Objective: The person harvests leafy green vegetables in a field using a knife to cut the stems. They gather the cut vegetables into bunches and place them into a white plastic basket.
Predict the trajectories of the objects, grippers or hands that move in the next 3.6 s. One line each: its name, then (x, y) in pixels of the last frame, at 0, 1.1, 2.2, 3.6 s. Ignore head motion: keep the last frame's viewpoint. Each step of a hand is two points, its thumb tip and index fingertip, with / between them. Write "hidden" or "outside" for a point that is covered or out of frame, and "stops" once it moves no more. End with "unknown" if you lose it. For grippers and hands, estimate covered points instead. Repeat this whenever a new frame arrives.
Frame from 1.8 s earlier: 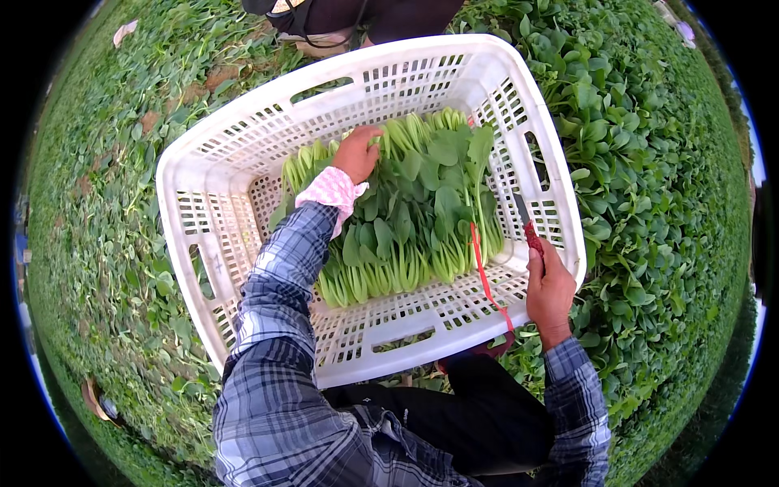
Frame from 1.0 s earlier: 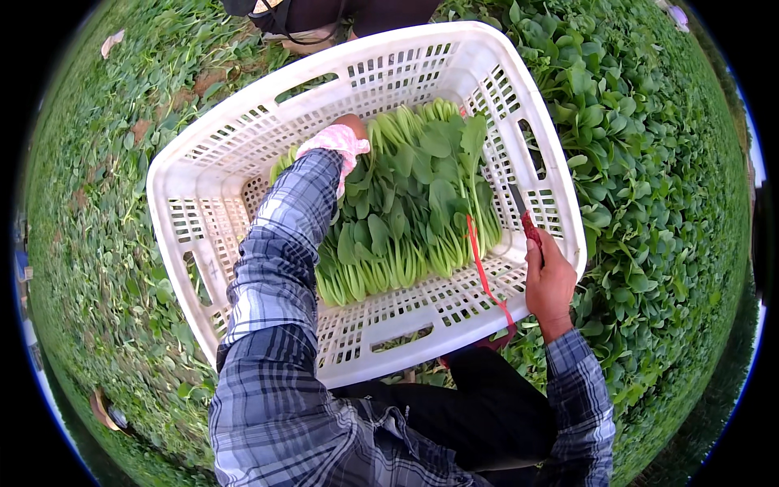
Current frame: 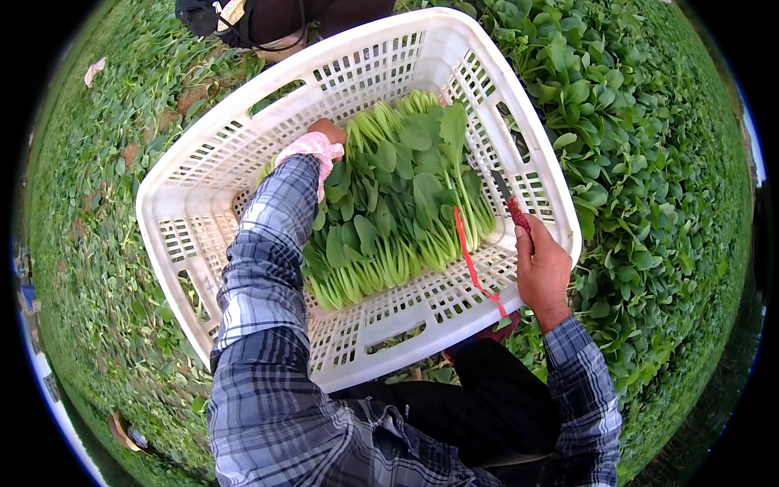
red-handled knife: (511, 202) (506, 201) (500, 200) (496, 196)
white plastic basket: (359, 201) (365, 200) (395, 199) (400, 213)
bunch of bok choy: (275, 173) hidden (297, 184) (304, 189)
left hand: (347, 141)/(336, 146) (332, 142)/(327, 138) (318, 136)/(311, 127) (325, 132)/(323, 128)
right hand: (522, 232)/(525, 219) (516, 233)/(520, 220) (511, 231)/(514, 219) (504, 226)/(508, 214)

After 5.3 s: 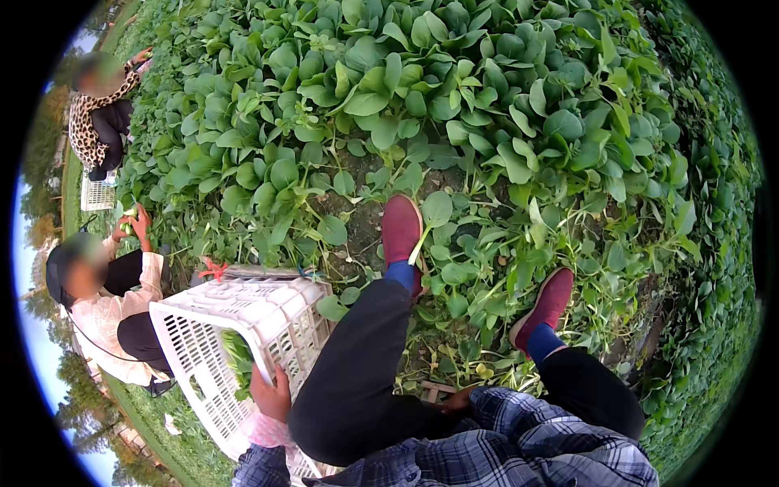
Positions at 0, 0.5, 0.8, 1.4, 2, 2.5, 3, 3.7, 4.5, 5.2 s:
red-handled knife: hidden hidden hidden hidden (436, 167) (475, 153) hidden hidden (631, 231) (632, 280)
white plastic basket: (250, 359) (247, 354) (250, 355) (226, 357) (246, 331) (240, 233) (240, 233) (240, 233) hidden hidden
small wooden stool: (438, 393) (459, 364) hidden hidden hidden (474, 332) stops
left hand: (278, 364)/(272, 357) (287, 387)/(280, 381) (294, 379)/(277, 362) (201, 295)/(199, 291) (221, 288)/(215, 278) (337, 192)/(352, 164) (422, 107)/(435, 89) (411, 123)/(414, 100) (496, 153)/(489, 148) (631, 238)/(633, 239)
right hand: (439, 408)/(442, 414) (455, 400)/(461, 409) (460, 353)/(467, 360) (495, 269)/(499, 261) (435, 183)/(434, 181) (463, 170)/(462, 163) (478, 170)/(475, 167) (443, 190)/(444, 183) (621, 236)/(621, 231) (626, 279)/(626, 276)

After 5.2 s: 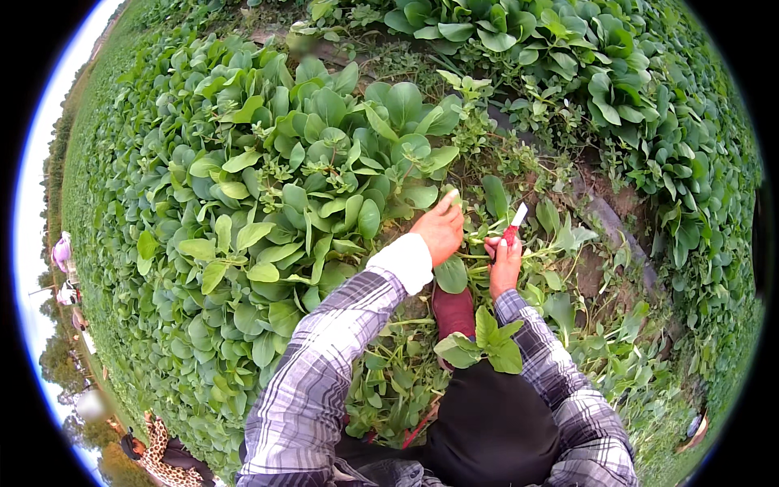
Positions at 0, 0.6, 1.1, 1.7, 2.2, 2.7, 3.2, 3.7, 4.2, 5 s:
red-handled knife: (512, 228) (408, 215) (397, 205) (399, 206) (383, 200) (384, 200) (389, 199) (435, 186) (445, 200) (410, 187)
bunch of bok choy: (396, 195) (362, 173) (359, 176) (364, 174) (356, 176) (355, 176) (350, 168) (372, 184) (381, 214) (332, 179)
left hand: (445, 237)/(453, 227) (360, 195)/(366, 181) (362, 187)/(360, 182) (362, 189)/(362, 181) (347, 185)/(352, 183) (349, 185)/(349, 179) (346, 176)/(343, 168) (370, 204)/(371, 192) (417, 259)/(422, 186) (349, 179)/(351, 178)
right hand: (503, 239)/(503, 232) (410, 223)/(411, 220) (399, 222)/(400, 212) (405, 229)/(405, 217) (386, 221)/(388, 211) (392, 218)/(394, 212) (392, 218)/(397, 208) (414, 200)/(418, 192) (421, 242)/(429, 208) (410, 196)/(403, 202)

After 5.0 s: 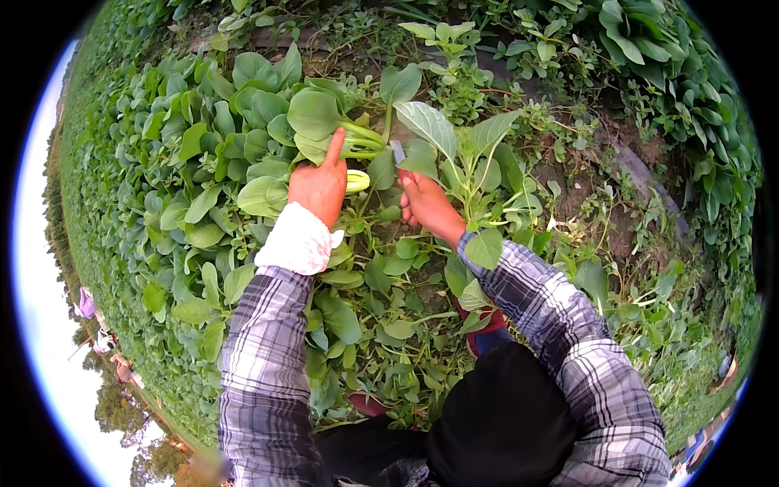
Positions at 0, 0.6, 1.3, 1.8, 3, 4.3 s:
red-handled knife: (402, 168) (396, 162) (393, 161) (406, 140) (405, 288) (360, 229)
bunch of bok choy: (307, 187) (301, 188) (305, 190) (309, 204) (332, 282) (302, 274)
left hand: (326, 181)/(329, 179) (317, 181)/(324, 172) (321, 184)/(325, 176) (319, 203)/(322, 178) (358, 283)/(362, 252) (325, 277)/(323, 248)
right hand: (403, 181)/(398, 187) (396, 175)/(402, 178) (390, 174)/(397, 178) (392, 159)/(393, 141) (412, 291)/(410, 286) (364, 240)/(369, 236)

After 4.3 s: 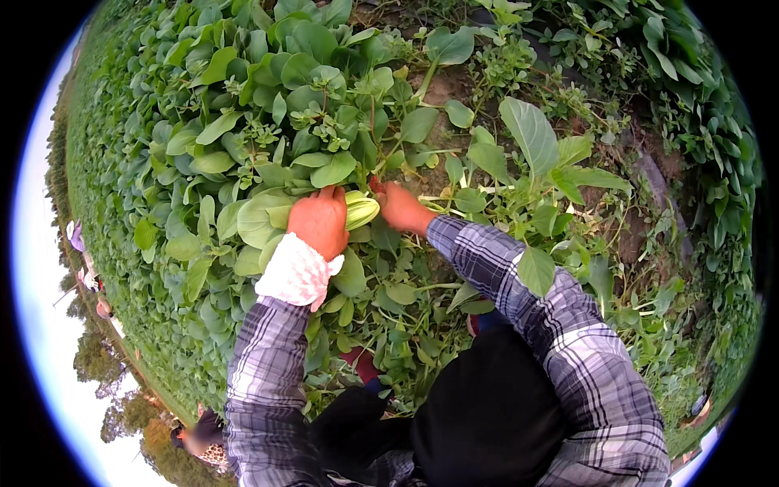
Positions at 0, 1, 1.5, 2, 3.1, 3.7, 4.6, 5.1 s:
red-handled knife: (375, 185) (373, 163) (443, 149) (479, 165) (430, 185) (428, 180) (389, 217) (388, 218)
bunch of bok choy: (309, 219) (320, 236) (337, 271) (360, 312) (359, 204) (335, 244) (306, 270) (305, 268)
left hand: (333, 226)/(337, 194) (349, 247)/(346, 201) (362, 281)/(367, 237) (402, 315)/(395, 277) (390, 206)/(385, 192) (352, 246)/(350, 226) (329, 271)/(329, 237) (327, 270)/(330, 238)
right hand: (377, 196)/(382, 195) (379, 165)/(367, 180) (431, 176)/(423, 166) (441, 222)/(446, 198) (441, 199)/(439, 206) (434, 192)/(432, 200) (394, 233)/(397, 236) (391, 234)/(397, 230)

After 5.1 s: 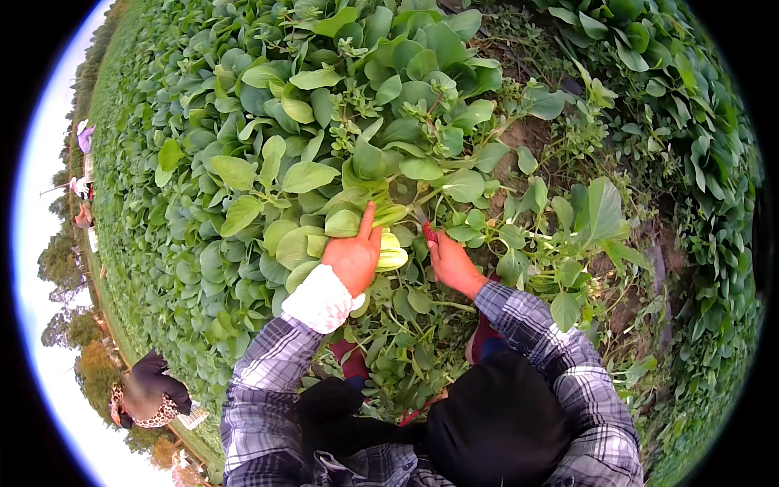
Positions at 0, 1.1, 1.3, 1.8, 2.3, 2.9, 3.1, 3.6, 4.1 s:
red-handled knife: (427, 229) (467, 209) (501, 213) (452, 248) (410, 215) (398, 210) (396, 213) (437, 207) (502, 217)
bunch of bok choy: (338, 248) (349, 294) (369, 327) (394, 283) (347, 253) (336, 253) (337, 259) (352, 293) (390, 341)
left hand: (359, 257)/(372, 229) (371, 295)/(392, 268) (384, 342)/(416, 300) (411, 300)/(417, 253) (362, 254)/(368, 221) (351, 254)/(355, 221) (354, 258)/(360, 228) (365, 286)/(381, 255) (398, 356)/(420, 307)
right hand: (427, 244)/(431, 243) (451, 251)/(448, 222) (471, 256)/(474, 226) (457, 285)/(445, 264) (421, 229)/(415, 212) (413, 229)/(398, 208) (410, 230)/(403, 216) (420, 232)/(421, 219) (471, 254)/(474, 233)

